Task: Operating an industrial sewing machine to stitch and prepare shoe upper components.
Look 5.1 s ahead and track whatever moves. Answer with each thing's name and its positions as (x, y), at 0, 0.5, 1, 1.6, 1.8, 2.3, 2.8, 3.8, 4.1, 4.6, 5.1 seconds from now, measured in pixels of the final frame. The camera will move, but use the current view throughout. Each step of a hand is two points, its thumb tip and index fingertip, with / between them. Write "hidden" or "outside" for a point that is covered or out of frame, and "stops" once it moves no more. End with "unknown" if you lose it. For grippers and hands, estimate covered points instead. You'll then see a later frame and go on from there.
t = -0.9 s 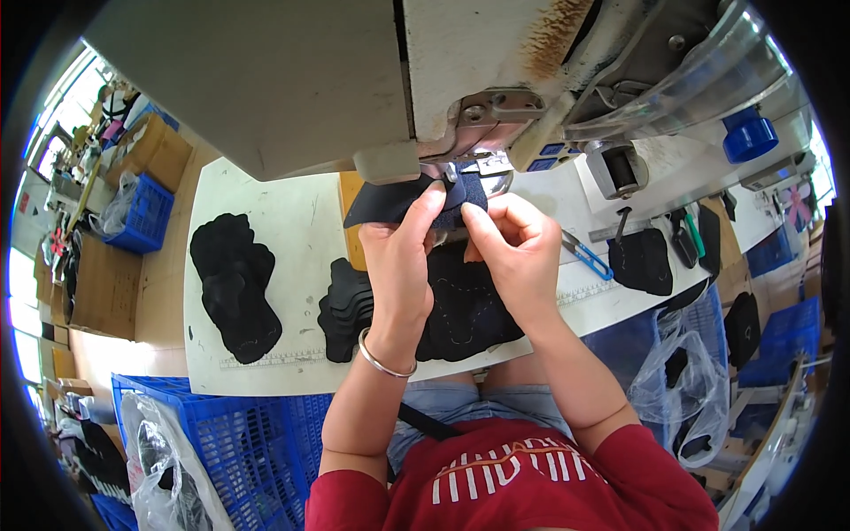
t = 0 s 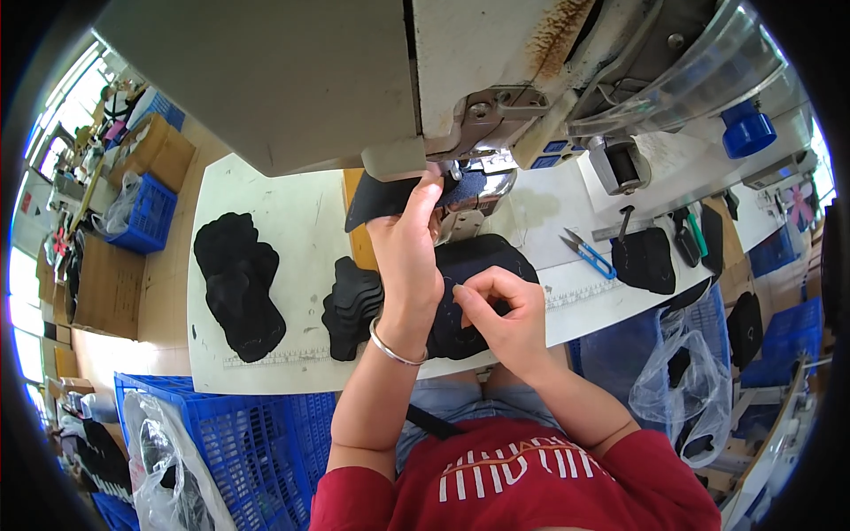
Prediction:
navy fabric shoe upper with black overlay: (401, 196) (398, 205) (423, 206) (423, 231) (423, 234) (429, 233) (435, 232) (466, 226) (470, 224) (470, 218) (464, 215)
left hand: (426, 182)/(438, 175) (433, 188)/(434, 178) (394, 174)/(404, 180) (405, 201)/(406, 196) (408, 205)/(410, 197) (417, 212)/(418, 202) (422, 221)/(425, 207) (491, 235)/(478, 217) (490, 228)/(477, 210) (491, 216)/(478, 204) (473, 211)/(460, 197)
right hand: (458, 292)/(463, 298) (460, 285)/(462, 292) (469, 250)/(474, 224) (467, 237)/(460, 194) (477, 228)/(465, 192) (491, 227)/(473, 194) (477, 260)/(469, 223) (527, 221)/(513, 200) (526, 215)/(510, 196) (524, 202)/(509, 185) (517, 208)/(503, 190)

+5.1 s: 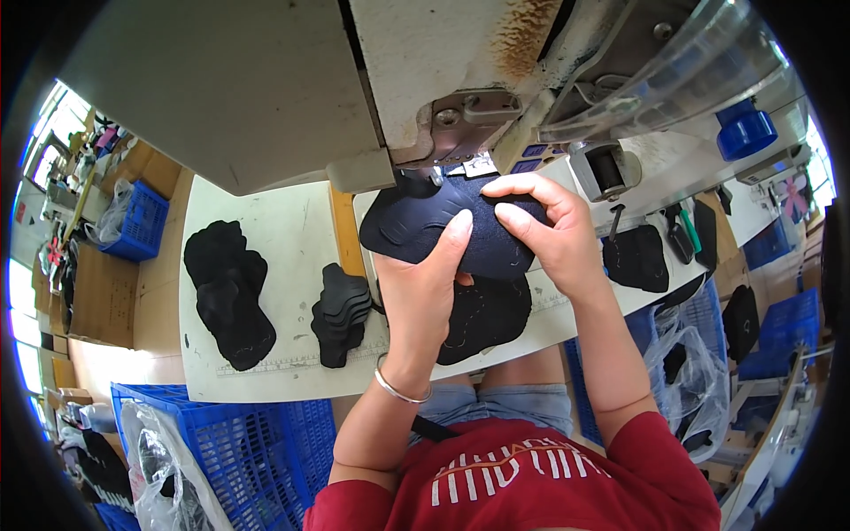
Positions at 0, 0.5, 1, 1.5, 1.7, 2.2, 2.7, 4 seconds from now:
navy fabric shoe upper with black overlay: (449, 219) (438, 228) (435, 218) (434, 210) stops
left hand: (457, 216)/(444, 201) (437, 211)/(432, 192) (429, 192)/(426, 187) (420, 188)/(423, 187) (397, 179)/(410, 181) (400, 191)/(405, 187) (410, 207)/(416, 212) (419, 208)/(418, 212)
right hand: (503, 211)/(489, 192) (485, 236)/(472, 221) (472, 227)/(461, 213) (475, 205)/(466, 188) (480, 204)/(469, 194) (491, 199)/(483, 183) (492, 206)/(482, 191) (517, 185)/(501, 180)

